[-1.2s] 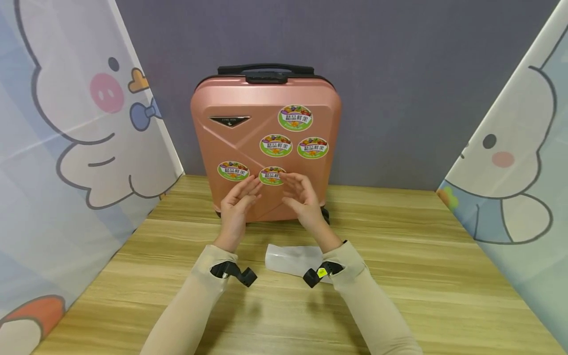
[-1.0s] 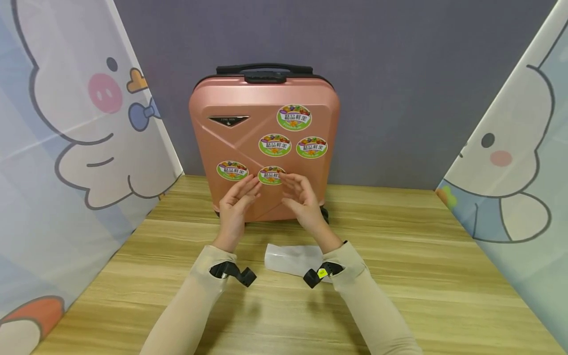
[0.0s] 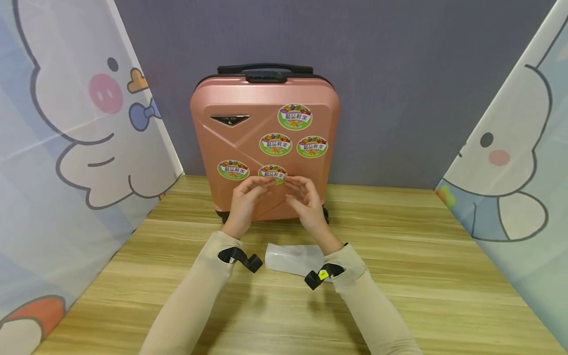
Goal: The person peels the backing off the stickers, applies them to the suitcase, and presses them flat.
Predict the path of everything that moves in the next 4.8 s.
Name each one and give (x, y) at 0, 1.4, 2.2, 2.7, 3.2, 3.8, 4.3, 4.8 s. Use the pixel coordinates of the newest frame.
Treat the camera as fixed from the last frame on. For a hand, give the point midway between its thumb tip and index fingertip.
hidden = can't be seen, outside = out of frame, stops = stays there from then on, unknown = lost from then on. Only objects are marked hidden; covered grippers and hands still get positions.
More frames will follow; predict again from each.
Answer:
oval fruit sticker: hidden (337, 270) (337, 270) (337, 270) (336, 270) (334, 273) (331, 261) (326, 253)
left hand: (266, 183) (268, 190) (305, 229) (318, 250) (325, 265) (323, 270) (321, 257) (322, 249)
right hand: (288, 188) (302, 197) (321, 228) (335, 245) (337, 269) (335, 269) (330, 263) (328, 256)

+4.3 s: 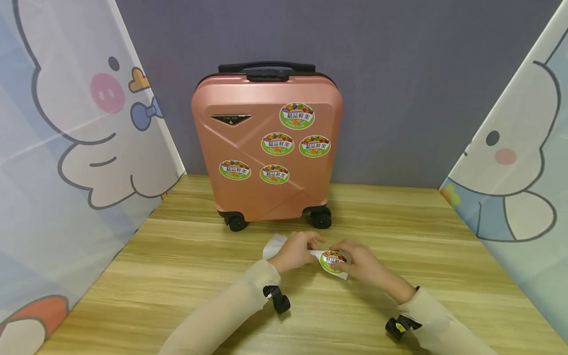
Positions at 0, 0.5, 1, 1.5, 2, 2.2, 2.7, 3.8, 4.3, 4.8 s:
oval fruit sticker: (334, 261) (329, 253) (331, 251) (331, 248) (331, 251) (332, 251) (333, 257) (331, 265) (328, 260) (326, 248)
white sticker backing sheet: (307, 255) (308, 258) (306, 256) (306, 255) (308, 253) (309, 252) (310, 255) (307, 263) (302, 266) (302, 264)
left hand: (324, 258) (324, 249) (321, 242) (319, 242) (317, 240) (317, 240) (316, 242) (317, 250) (317, 259) (316, 254)
right hand: (332, 264) (330, 256) (330, 250) (332, 248) (333, 250) (335, 250) (336, 254) (332, 257) (331, 253) (330, 242)

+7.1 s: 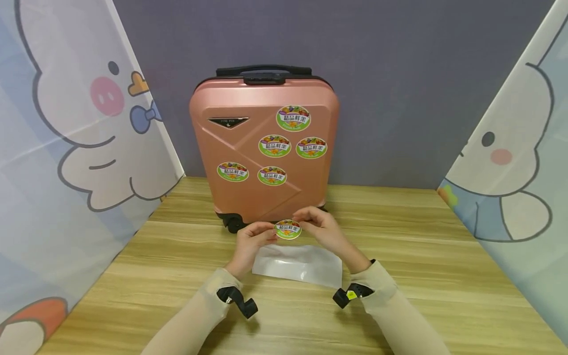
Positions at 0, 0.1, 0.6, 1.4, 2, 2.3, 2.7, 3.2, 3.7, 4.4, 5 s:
oval fruit sticker: (288, 230) (284, 229) (267, 223) (256, 210) (250, 201) (251, 198) stops
left hand: (273, 232) (269, 231) (251, 226) (240, 213) (237, 210) (238, 209) (236, 207) (235, 205) (235, 205) (232, 206) (234, 211)
right hand: (295, 223) (291, 223) (275, 218) (265, 205) (258, 202) (256, 202) (257, 202) (254, 208) (264, 200) (259, 207) (262, 207)

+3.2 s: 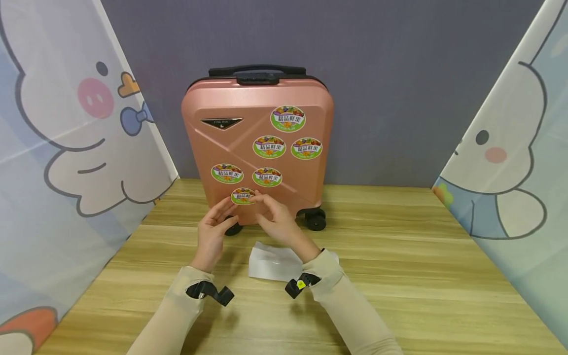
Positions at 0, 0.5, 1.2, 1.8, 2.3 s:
right hand: (250, 210) (259, 203) stops

